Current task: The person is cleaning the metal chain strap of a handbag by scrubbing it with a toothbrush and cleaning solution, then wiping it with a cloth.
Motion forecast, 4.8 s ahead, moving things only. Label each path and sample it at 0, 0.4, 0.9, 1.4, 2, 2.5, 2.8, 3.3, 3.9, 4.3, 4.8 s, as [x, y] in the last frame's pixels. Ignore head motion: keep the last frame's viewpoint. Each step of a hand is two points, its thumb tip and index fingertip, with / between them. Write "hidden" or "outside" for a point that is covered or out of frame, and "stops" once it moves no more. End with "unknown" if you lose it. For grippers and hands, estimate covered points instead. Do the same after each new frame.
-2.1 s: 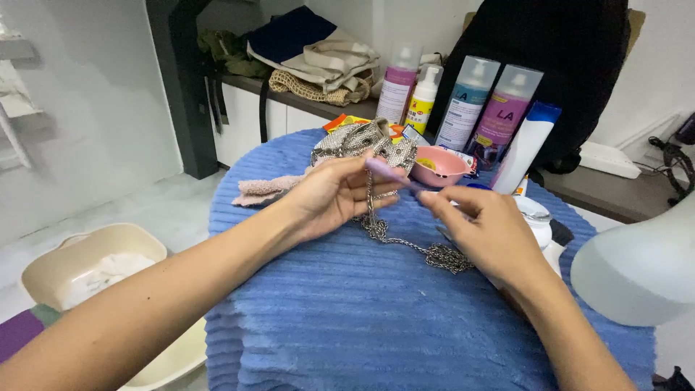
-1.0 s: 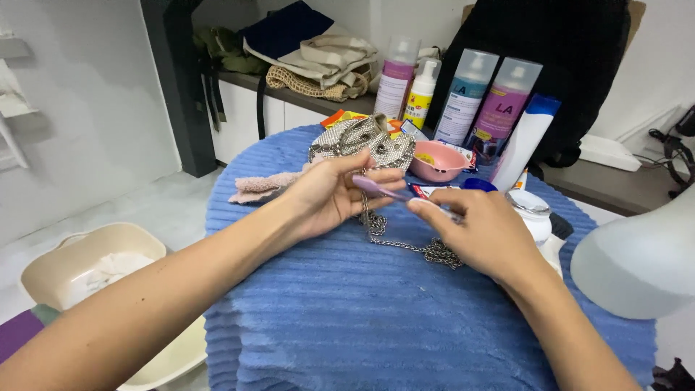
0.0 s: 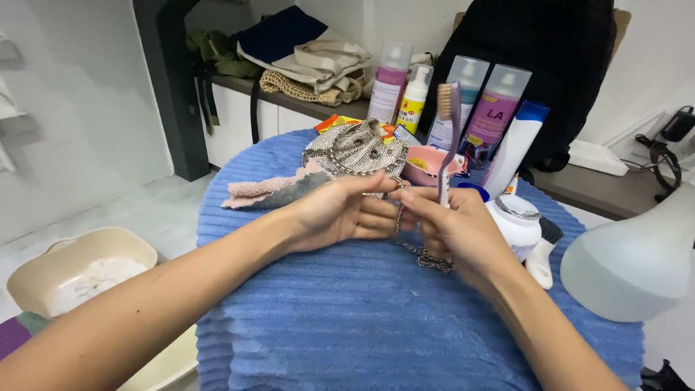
purple and white toothbrush: [444, 174] [437, 169] [414, 216] [414, 194] [410, 201] [412, 198] [409, 229] [409, 193] [443, 175] [444, 163] [413, 222]
metal handbag chain strap: [400, 217] [377, 217] [374, 212] [378, 209] [377, 214] [369, 215] [370, 208] [371, 213] [393, 221] [384, 209] [378, 206]
left hand: [386, 170]/[405, 190] [389, 180]/[404, 191] [365, 151]/[384, 161] [357, 149]/[382, 156] [368, 155]/[386, 159] [362, 151]/[378, 161] [357, 147]/[371, 153] [385, 166]/[396, 170] [407, 184]/[412, 205] [366, 153]/[384, 172] [363, 153]/[378, 170]
right hand: [402, 194]/[393, 199] [412, 173]/[399, 195] [413, 217]/[448, 262] [417, 205]/[449, 248] [410, 206]/[446, 247] [410, 202]/[444, 243] [406, 229]/[432, 254] [382, 221]/[383, 212] [395, 197]/[392, 191] [450, 161]/[441, 197] [415, 224]/[435, 261]

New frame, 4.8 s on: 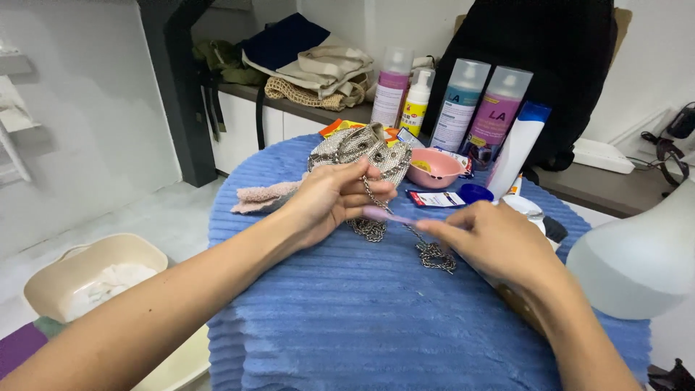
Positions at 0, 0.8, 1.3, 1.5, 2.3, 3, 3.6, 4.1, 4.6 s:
purple and white toothbrush: [417, 224] [427, 210] [424, 196] [413, 215] [410, 212] [404, 223] [414, 204] [438, 184] [450, 181]
metal handbag chain strap: [382, 209] [373, 222] [376, 220] [374, 223] [372, 223] [369, 228] [366, 224] [364, 220] [397, 224]
left hand: [367, 157]/[382, 173] [361, 154]/[386, 167] [372, 161]/[397, 178] [372, 162]/[390, 179] [363, 150]/[378, 163] [364, 147]/[386, 155] [372, 161]/[389, 161] [371, 153]/[391, 157] [401, 174]/[420, 202]
right hand: [419, 226]/[440, 262] [431, 218]/[440, 200] [424, 201]/[430, 206] [415, 220]/[425, 244] [409, 220]/[427, 250] [405, 227]/[427, 257] [407, 207]/[430, 236] [405, 214]/[413, 223] [398, 199]/[395, 194]

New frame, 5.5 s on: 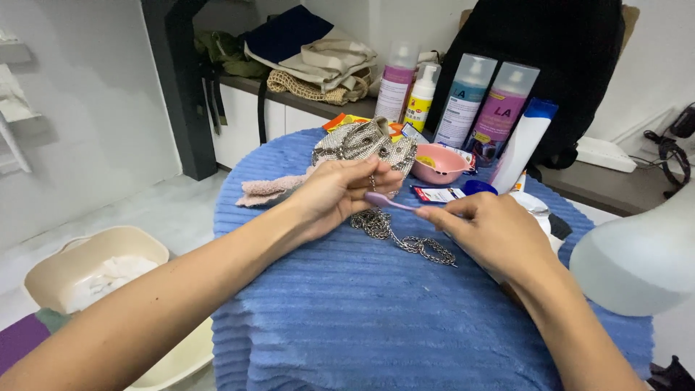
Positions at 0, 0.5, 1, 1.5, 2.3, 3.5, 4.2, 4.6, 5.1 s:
purple and white toothbrush: [419, 211] [415, 224] [415, 221] [415, 215] [426, 195] [431, 188] stops
metal handbag chain strap: [377, 219] [372, 208] [368, 205] [368, 218] [368, 216] stops
left hand: [377, 158]/[395, 168] [372, 152]/[391, 167] [369, 148]/[383, 166] [364, 145]/[375, 163] [375, 145]/[397, 166] [388, 184]/[398, 171] [388, 180]/[396, 168] [384, 174]/[392, 169] [383, 180]/[396, 164]
right hand: [422, 213]/[432, 236] [420, 227]/[432, 251] [418, 223]/[431, 244] [416, 220]/[429, 236] [438, 207]/[439, 186] [445, 199]/[445, 185] [443, 196]/[445, 186] [442, 199]/[441, 186] [446, 196]/[448, 183]

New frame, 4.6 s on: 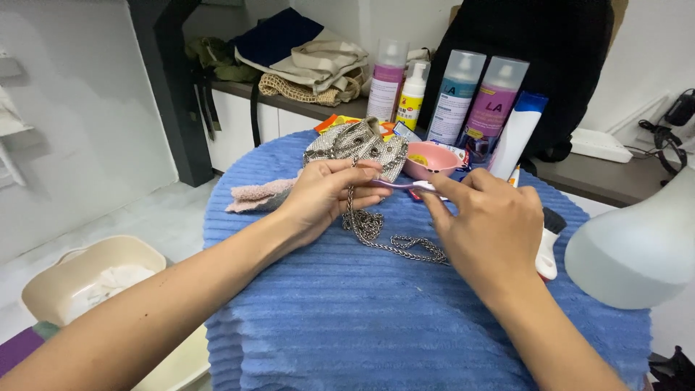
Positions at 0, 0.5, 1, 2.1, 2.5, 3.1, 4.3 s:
purple and white toothbrush: [419, 186] [422, 183] [421, 184] [421, 203] [421, 203] [415, 184] [406, 210]
metal handbag chain strap: [353, 215] [355, 215] [354, 215] [363, 216] [366, 215] [375, 215] [364, 218]
left hand: [374, 175]/[382, 168] [373, 180]/[386, 164] [366, 174]/[386, 165] [362, 152]/[384, 156] [366, 152]/[381, 152] [391, 162]/[407, 184] [361, 153]/[380, 163]
right hand: [433, 197]/[431, 184] [437, 194]/[439, 181] [439, 194]/[438, 183] [410, 215]/[433, 241] [410, 218]/[432, 244] [371, 216]/[367, 206] [412, 209]/[417, 228]

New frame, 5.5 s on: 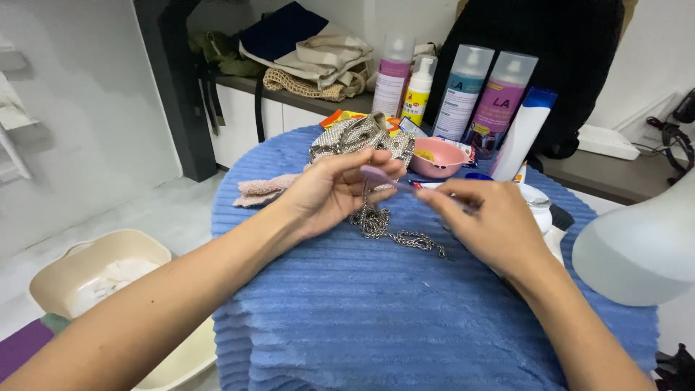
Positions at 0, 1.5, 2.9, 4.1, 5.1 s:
purple and white toothbrush: [416, 191] [411, 199] [437, 163] [416, 195] [409, 214]
left hand: [369, 150]/[390, 153] [364, 149]/[385, 157] [380, 153]/[399, 169] [377, 149]/[400, 163] [376, 152]/[388, 158]
right hand: [420, 194]/[423, 205] [409, 204]/[417, 217] [439, 168]/[433, 200] [412, 197]/[442, 234] [406, 215]/[440, 242]

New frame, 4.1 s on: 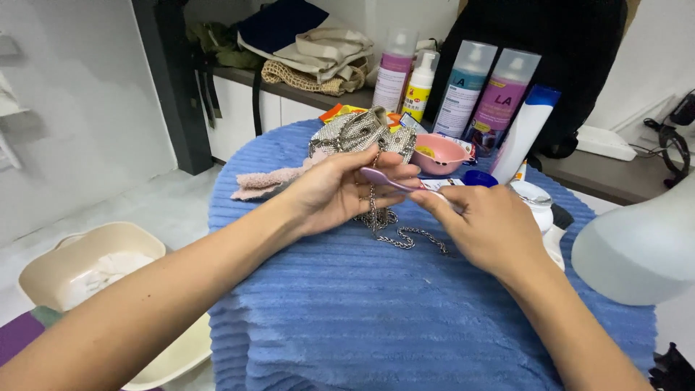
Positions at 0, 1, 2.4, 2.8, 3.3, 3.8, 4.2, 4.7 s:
purple and white toothbrush: [417, 190] [409, 210] [421, 179] [418, 196] [423, 190] [419, 196] [419, 188] [425, 190]
left hand: [379, 143]/[402, 158] [377, 146]/[389, 152] [396, 167]/[413, 180] [377, 140]/[399, 152] [376, 143]/[403, 158] [375, 139]/[392, 155] [375, 141]/[397, 153] [372, 142]/[392, 143]
right hand: [413, 193]/[443, 231] [406, 211]/[440, 239] [421, 177]/[414, 202] [414, 198]/[442, 237] [417, 196]/[440, 231] [413, 200]/[438, 235] [416, 196]/[446, 233] [414, 198]/[445, 234]

